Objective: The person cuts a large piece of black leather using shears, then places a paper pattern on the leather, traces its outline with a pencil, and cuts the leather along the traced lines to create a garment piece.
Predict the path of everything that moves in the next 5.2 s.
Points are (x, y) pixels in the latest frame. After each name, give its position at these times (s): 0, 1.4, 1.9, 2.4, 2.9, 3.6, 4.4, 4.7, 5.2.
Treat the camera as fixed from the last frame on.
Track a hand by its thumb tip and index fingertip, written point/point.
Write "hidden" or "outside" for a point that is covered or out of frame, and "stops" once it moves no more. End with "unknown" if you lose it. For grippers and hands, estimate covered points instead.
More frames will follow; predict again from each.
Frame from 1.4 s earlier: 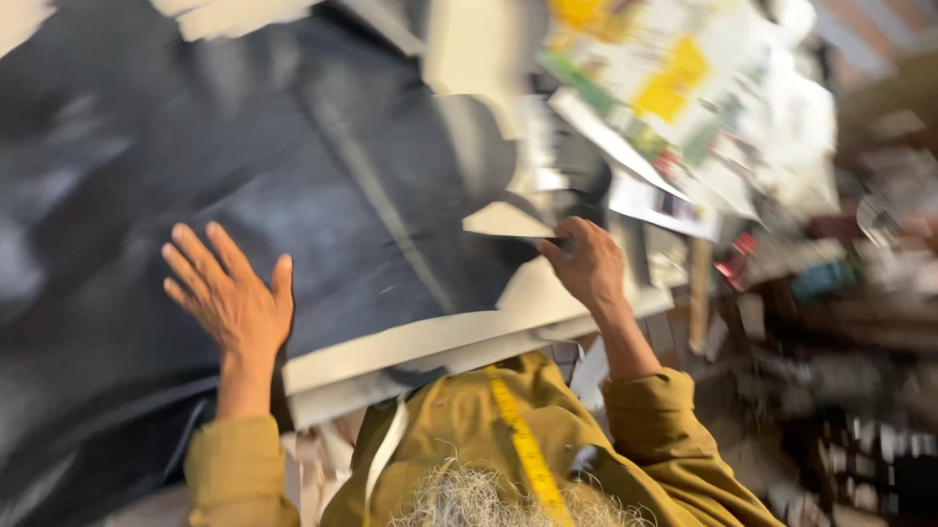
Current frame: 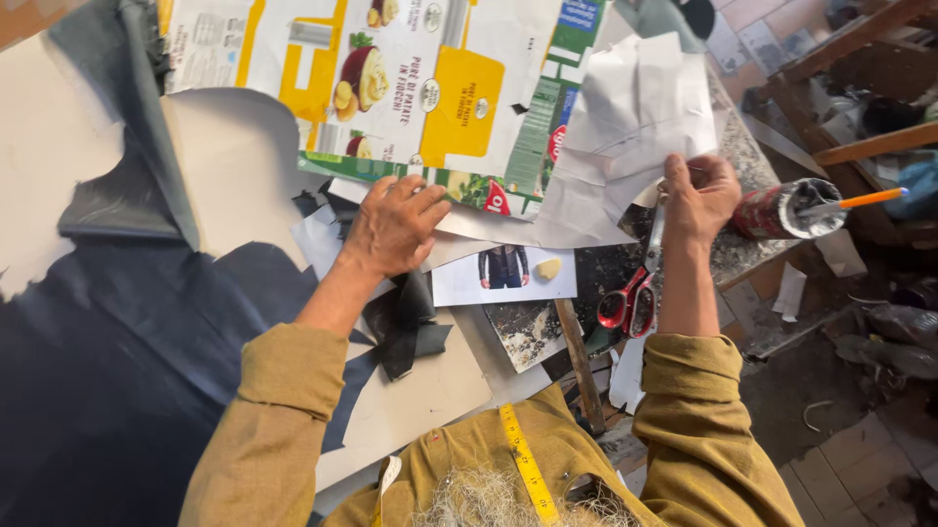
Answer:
long white paper pattern: (594, 183) (626, 133) (641, 115) (635, 134) (635, 134) (586, 156) (624, 90) (625, 142) (238, 391)
red glue can with orange pen: (784, 211) (784, 211) (785, 210) (903, 260) (767, 216) stops
flattened printed food cartons: (410, 88) (410, 88) (410, 88) (410, 88) (423, 66) (360, 77) (324, 126) stops
curled white paper sheet: (645, 95) (196, 4) outside outside outside hidden hidden hidden hidden
left hand: (422, 230)/(436, 204) (260, 102)/(226, 40) (628, 191)/(646, 139) (695, 264)/(708, 222) (506, 206)/(556, 181) (472, 155)/(470, 145) (477, 175)/(447, 85) (425, 234)/(424, 208) (163, 431)/(140, 422)
right hand: (674, 153)/(687, 160) (675, 136)/(710, 120) (748, 209)/(864, 213) (863, 246)/outside (651, 225)/(666, 221) (618, 181)/(636, 211) (733, 125)/(742, 153) outside (394, 314)/(400, 316)

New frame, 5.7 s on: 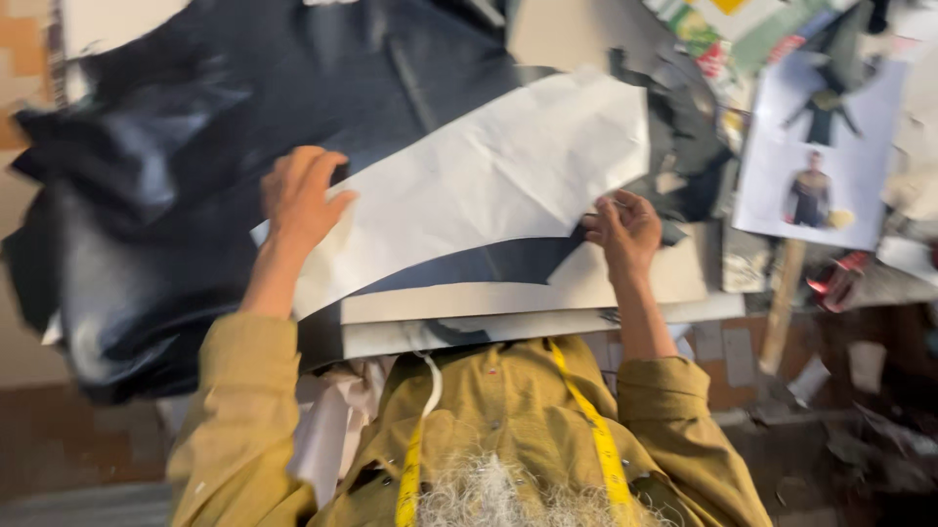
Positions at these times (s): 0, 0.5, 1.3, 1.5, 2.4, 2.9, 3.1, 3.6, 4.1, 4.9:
long white paper pattern: (462, 183) (482, 177) (545, 152) (549, 150) (457, 191) (382, 203) (374, 204) (354, 221) (345, 233) (345, 233)
red-handled shears: (844, 275) (863, 253) (829, 271) (830, 272) (856, 297) (716, 329) (643, 297) (621, 299) (551, 326) (519, 311)
large black leather hide: (271, 154) (271, 154) (271, 154) (271, 154) (271, 154) (295, 138) (287, 177) stops
left hand: (352, 193)/(343, 163) (486, 238)/(486, 225) (580, 225)/(584, 214) (657, 216)/(664, 204) (475, 178)/(451, 139) (437, 181)/(416, 133) (490, 199)/(480, 149) (439, 183)/(427, 142) (412, 192)/(392, 149) (415, 192)/(390, 149)
right hand: (605, 202)/(612, 199) (849, 267)/(850, 265) (822, 274)/(839, 283) (823, 272)/(840, 283) (849, 291)/(839, 299) (709, 345)/(706, 355) (647, 329)/(650, 336) (619, 327)/(630, 340) (573, 333)/(585, 361) (504, 338)/(528, 356)

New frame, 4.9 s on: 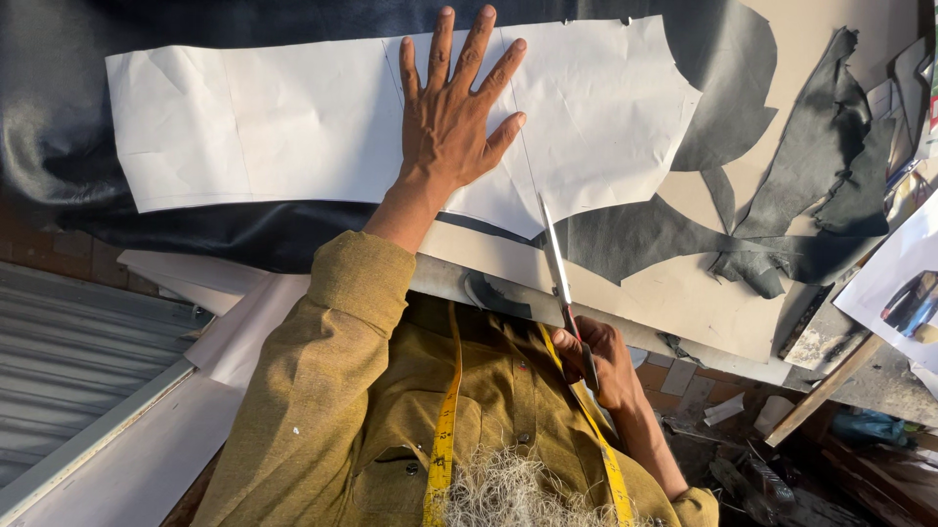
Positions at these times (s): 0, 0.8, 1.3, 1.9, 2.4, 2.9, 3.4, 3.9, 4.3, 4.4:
red-handled shears: (564, 296) (564, 293) (559, 283) (553, 259) (551, 241) (545, 222) (540, 207) (535, 181) stops
left hand: (520, 114)/(521, 44) (522, 113)/(522, 44) (518, 117)/(519, 49) (500, 104)/(508, 34) (495, 103)/(493, 26) (492, 102)/(491, 26) (494, 102)/(492, 28) (494, 97)/(489, 23) (488, 100)/(480, 20) (488, 100)/(479, 21)
right hand: (556, 334)/(566, 356) (554, 327)/(567, 354) (548, 318)/(561, 346) (540, 294)/(558, 325) (538, 277)/(556, 308) (532, 255)/(551, 292) (525, 237)/(543, 274) (519, 214)/(540, 256) (519, 215)/(534, 252) (519, 210)/(534, 248)

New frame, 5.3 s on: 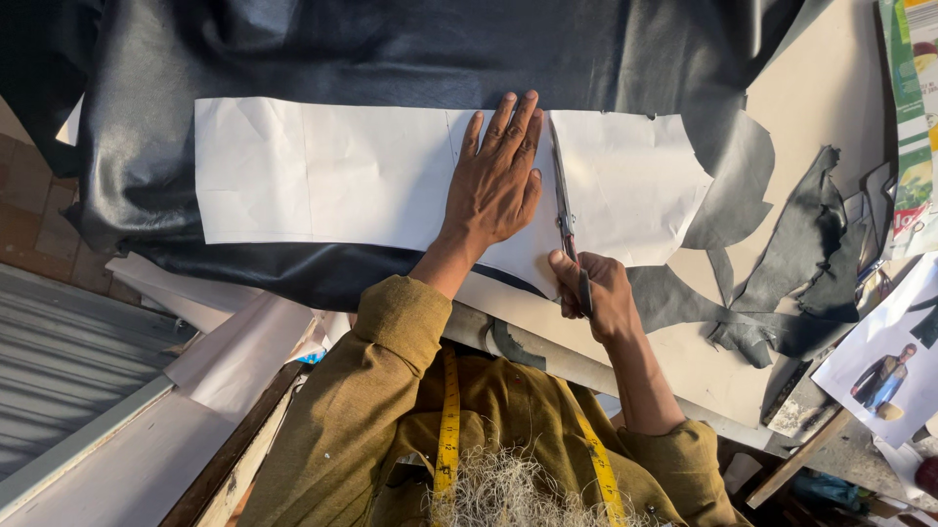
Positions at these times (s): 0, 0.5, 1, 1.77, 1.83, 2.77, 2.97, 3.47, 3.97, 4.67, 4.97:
long white paper pattern: (447, 179) (447, 179) (447, 179) (447, 179) (447, 179) (447, 179) (447, 179) (447, 179) (447, 179) (402, 173) (408, 157)
small white paper pattern piece: hidden hidden (622, 195) (622, 195) (622, 195) (622, 195) (622, 195) (622, 195) (622, 195) (628, 216) (596, 227)
red-handled shears: (566, 224) (564, 222) (613, 227) (808, 300) stops
large black leather hide: (403, 73) (403, 73) (403, 73) (403, 73) (403, 73) (468, 54) (481, 50) (475, 47) (466, 70) stops
left hand: (532, 172)/(534, 108) (533, 173)/(535, 108) (534, 173)/(534, 107) (529, 150)/(521, 91) (542, 149)/(530, 88) (533, 145)/(531, 90) (534, 142)/(531, 87) (533, 143)/(527, 90) (529, 144)/(527, 87) (441, 142)/(427, 85) (413, 120)/(382, 103)
right hand: (558, 253)/(569, 291) (551, 245)/(563, 285) (604, 269)/(601, 282) (824, 209)/(848, 195) (826, 155)/(849, 139) unknown

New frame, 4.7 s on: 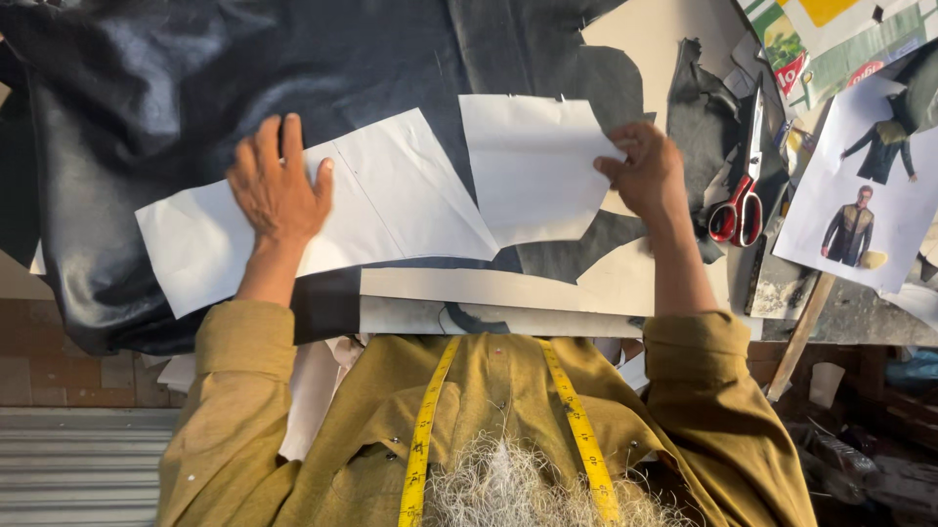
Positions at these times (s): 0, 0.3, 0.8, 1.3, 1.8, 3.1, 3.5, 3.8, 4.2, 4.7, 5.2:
long white paper pattern: (319, 205) (327, 190) (275, 163) stops
small white paper pattern piece: (535, 167) (511, 188) (497, 187) (513, 202) (493, 201) stops
left hand: (334, 166)/(301, 125) (311, 158)/(279, 154) (354, 156)/(330, 113) (488, 181)/(477, 123) (467, 208)/(430, 181) (497, 220)/(505, 177) (529, 238)/(537, 181) (527, 227)/(535, 173) (527, 223)/(508, 159) (526, 222)/(510, 160) (528, 226)/(517, 163)
right hand: (595, 167)/(610, 139) (554, 195)/(586, 166) (542, 198)/(582, 171) (564, 188)/(587, 157) (564, 246)/(567, 227) (540, 261)/(550, 230) (544, 256)/(558, 228) (543, 263)/(572, 263) (544, 259)/(558, 255) (548, 258)/(569, 248) (551, 256)/(575, 245)

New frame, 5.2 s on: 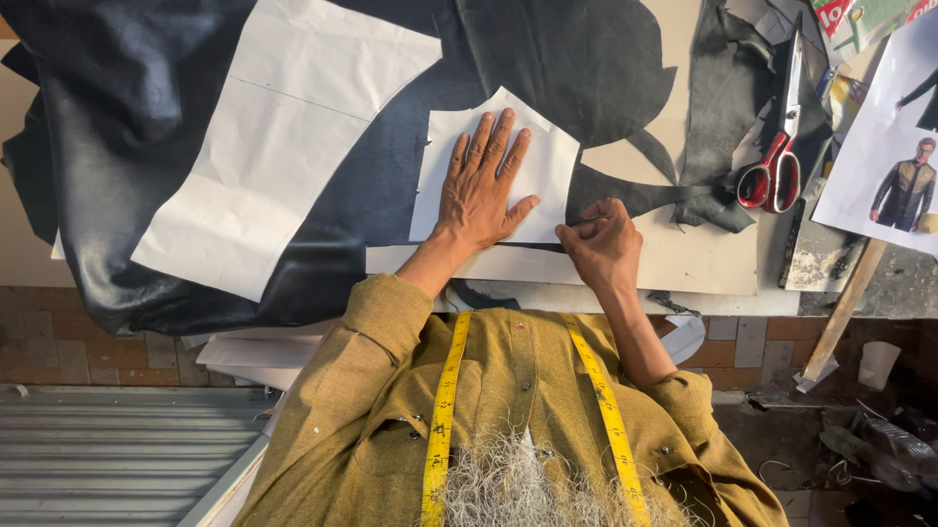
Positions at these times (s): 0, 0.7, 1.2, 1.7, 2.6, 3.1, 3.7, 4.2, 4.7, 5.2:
printed jacket photo sheet: (891, 139) (891, 139) (891, 139) (891, 139) (930, 130) (897, 142) outside (665, 48) (682, 57) (682, 57)
left hand: (536, 198)/(522, 130) (542, 201)/(532, 131) (544, 207)/(532, 133) (552, 208)/(534, 135) (538, 211)/(539, 147) (538, 209)/(549, 155) (532, 200)/(546, 151) (497, 164)/(515, 130) (509, 179)/(515, 131) (462, 155)/(442, 116)
right hand: (561, 229)/(588, 217) (566, 230)/(591, 219) (830, 217)/(842, 223) (908, 221)/(931, 212) (901, 233)/outside outside/(925, 253) outside (734, 102)/(733, 113) (620, 207)/(628, 194) (550, 229)/(555, 212)

